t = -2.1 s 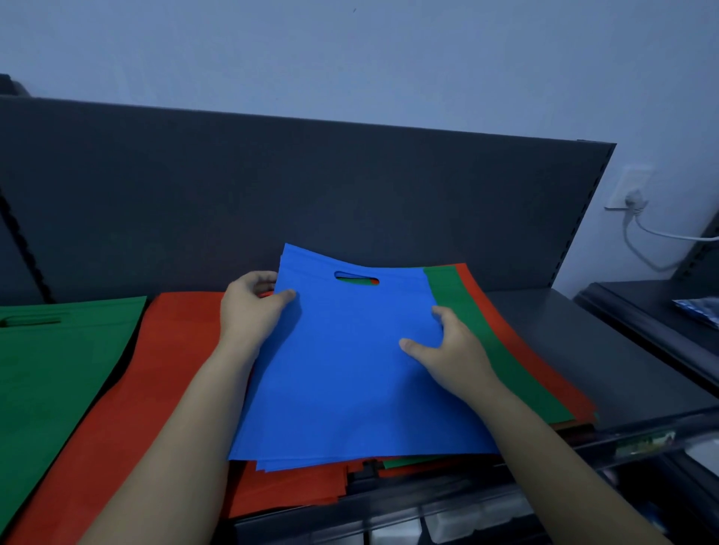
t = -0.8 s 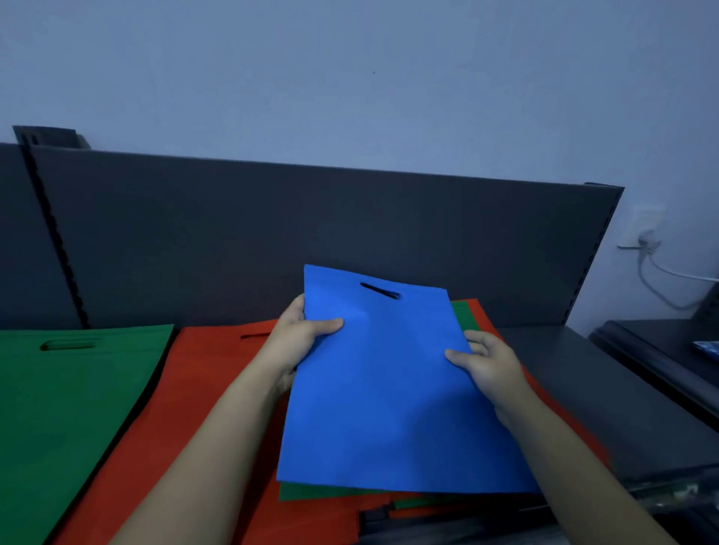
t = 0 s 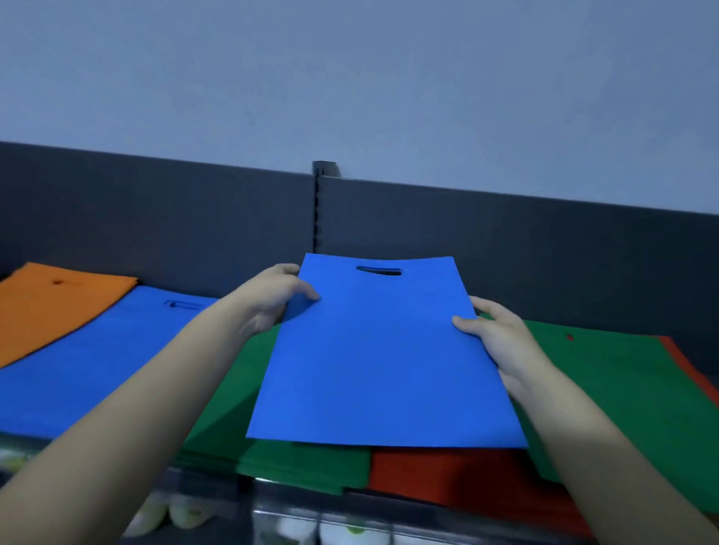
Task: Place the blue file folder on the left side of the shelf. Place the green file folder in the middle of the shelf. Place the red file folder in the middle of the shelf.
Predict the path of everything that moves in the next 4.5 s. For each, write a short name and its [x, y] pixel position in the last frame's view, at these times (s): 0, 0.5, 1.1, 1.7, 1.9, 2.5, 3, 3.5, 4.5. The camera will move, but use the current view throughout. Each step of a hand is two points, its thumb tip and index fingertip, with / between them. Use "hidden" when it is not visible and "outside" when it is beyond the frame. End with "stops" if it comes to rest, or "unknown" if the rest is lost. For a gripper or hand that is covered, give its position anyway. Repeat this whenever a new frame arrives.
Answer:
blue fabric bag folder: [384, 354] [193, 354] [130, 371] [142, 377] stops
green fabric bag folder: [624, 399] [624, 399] [624, 399] [624, 399] [624, 399] [624, 399] [638, 419] [642, 439] [278, 385]
left hand: [315, 300]/[323, 287] [137, 303]/[136, 277] [110, 346]/[125, 322] [142, 339]/[153, 307] [168, 319]/[211, 281] [511, 376]/[470, 312] [572, 390]/[504, 332] [553, 374]/[525, 343] [281, 360]/[249, 291]
right hand: [453, 319]/[453, 301] [269, 315]/[273, 300] [174, 359]/[211, 329] [165, 363]/[205, 333] [201, 361]/[252, 326] [539, 408]/[561, 369] [657, 423]/[702, 398] [681, 408]/[692, 393] [335, 360]/[373, 345]

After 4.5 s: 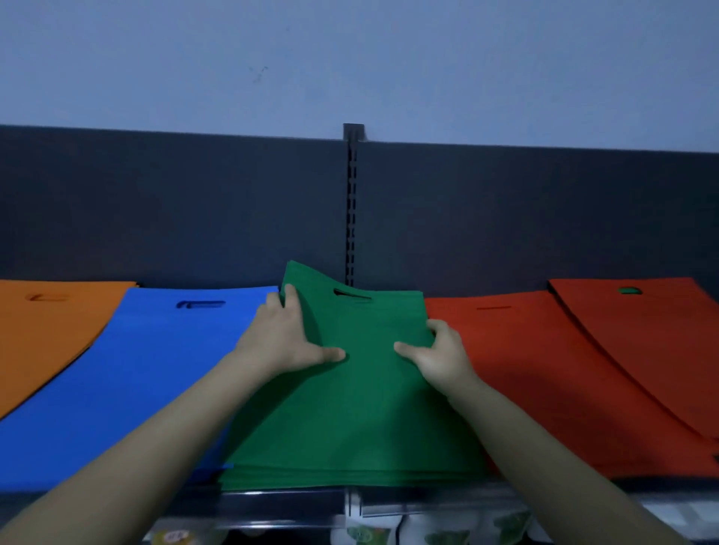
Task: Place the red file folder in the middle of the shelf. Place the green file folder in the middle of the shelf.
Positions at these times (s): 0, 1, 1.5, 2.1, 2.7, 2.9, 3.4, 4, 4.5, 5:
green fabric bag folder: [359, 382] [463, 358] stops
red fabric bag folder: [652, 348] [652, 348] [678, 365] [681, 362] [679, 360] [682, 360] [691, 361] [598, 383] [629, 386] [629, 386]
left hand: [347, 352]/[289, 281] [676, 345]/[593, 299] [659, 357]/[593, 313] [652, 342]/[594, 298] [628, 340]/[568, 295] [612, 332]/[551, 294] [590, 327]/[537, 286] [512, 367]/[456, 329] [576, 356]/[519, 320] [700, 363]/[628, 329]
right hand: [397, 343]/[427, 321] outside outside [717, 367]/outside [710, 343]/[713, 351] [708, 350]/[715, 342] outside/[713, 320] [581, 354]/[588, 332] [660, 342]/[668, 318] [711, 364]/[711, 332]

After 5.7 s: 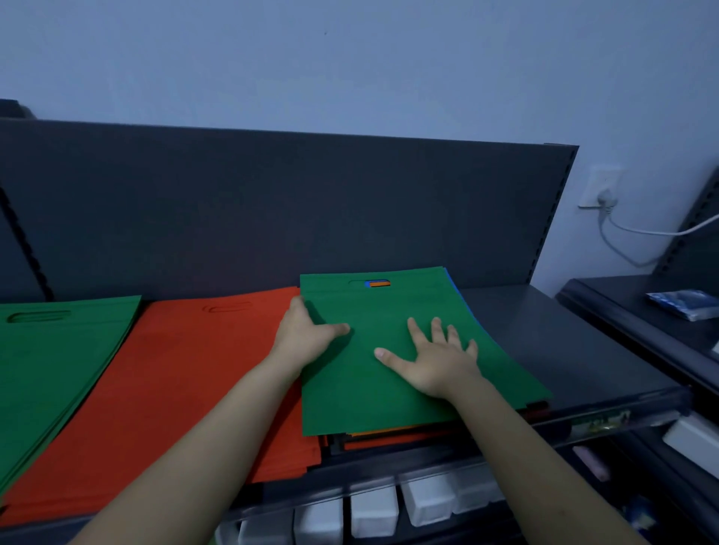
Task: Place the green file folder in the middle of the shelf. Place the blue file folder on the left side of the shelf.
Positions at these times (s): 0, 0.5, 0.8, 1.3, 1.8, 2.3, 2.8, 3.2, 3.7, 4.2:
green fabric bag folder: [388, 348] [371, 350] [371, 355] [336, 358] [3, 413] outside [15, 402] stops
blue fabric bag folder: [458, 292] [458, 292] [458, 292] [458, 292] [458, 292] [458, 292] [458, 292] [458, 292] [400, 343] [378, 341]
left hand: [348, 326]/[314, 301] [331, 320]/[307, 296] [319, 324]/[292, 286] [276, 321]/[276, 302] outside outside outside/[0, 326] [283, 350]/[255, 296] [373, 342]/[332, 311] [341, 325]/[299, 295]
right hand: [377, 352]/[411, 317] [388, 338]/[426, 314] [422, 345]/[451, 311] [403, 307]/[407, 297] [124, 349]/[158, 327] [22, 384]/[78, 352] [93, 353]/[165, 318] [360, 329]/[403, 321] [415, 350]/[461, 341] [406, 350]/[433, 330]

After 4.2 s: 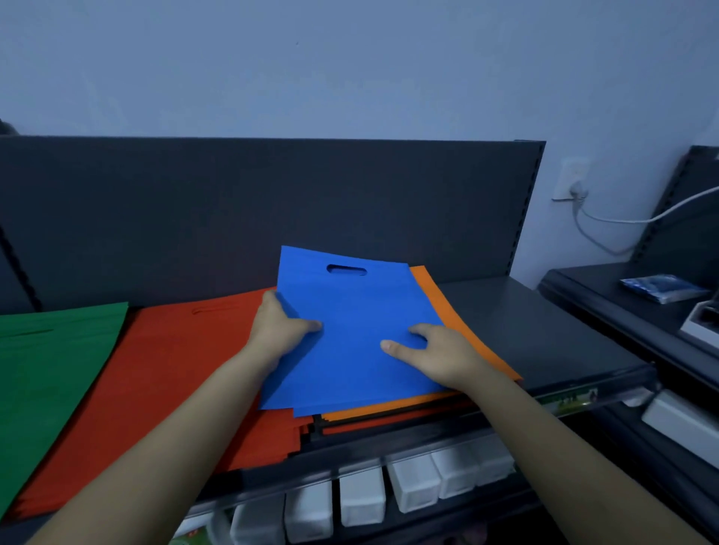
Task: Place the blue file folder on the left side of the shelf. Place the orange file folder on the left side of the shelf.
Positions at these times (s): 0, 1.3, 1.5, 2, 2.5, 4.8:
blue fabric bag folder: [354, 331] outside outside outside outside outside
orange fabric bag folder: [455, 320] [455, 320] [455, 320] [455, 320] [455, 320] [393, 355]
left hand: [322, 321]/[282, 295] outside outside outside outside [331, 319]/[298, 289]
right hand: [383, 340]/[411, 321] [177, 321]/[166, 323] outside outside outside [390, 340]/[426, 330]

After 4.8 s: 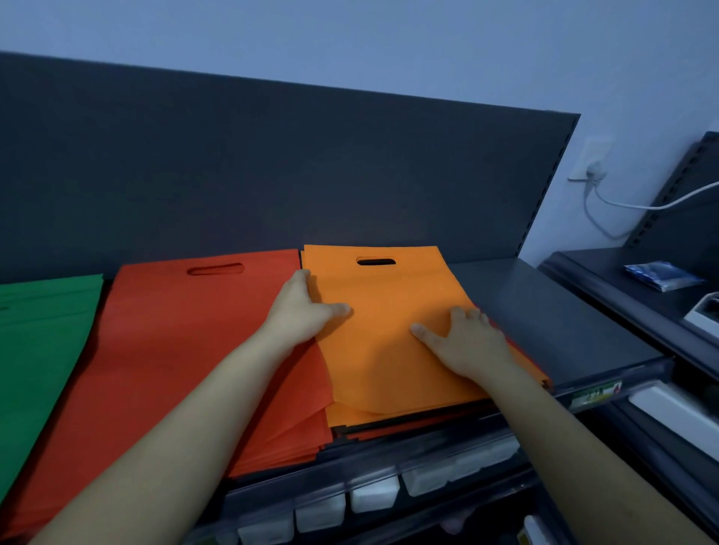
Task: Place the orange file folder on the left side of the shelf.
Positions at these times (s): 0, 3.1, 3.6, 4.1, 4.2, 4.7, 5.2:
orange fabric bag folder: [388, 331] outside outside outside outside outside outside
right hand: [412, 326]/[445, 315] outside outside outside outside outside outside

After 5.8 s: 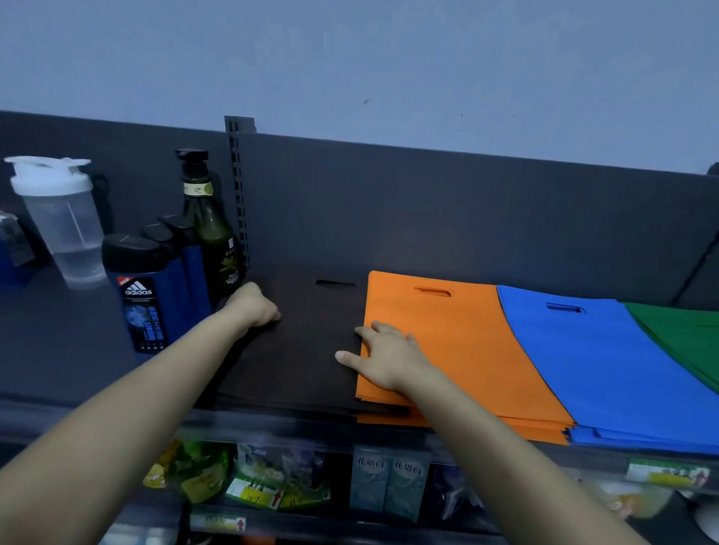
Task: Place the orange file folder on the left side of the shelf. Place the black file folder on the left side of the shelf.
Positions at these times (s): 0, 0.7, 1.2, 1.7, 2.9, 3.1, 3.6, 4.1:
black fabric bag folder: [303, 343] [286, 345] [297, 340] [297, 340] hidden hidden hidden hidden
left hand: [277, 315]/[256, 295] [284, 326]/[269, 284] [316, 320]/[294, 286] [545, 328]/[511, 278] outside outside outside outside
right hand: [338, 351]/[356, 325] [306, 354]/[329, 328] [332, 336]/[351, 308] [560, 344]/[574, 319] outside outside outside outside

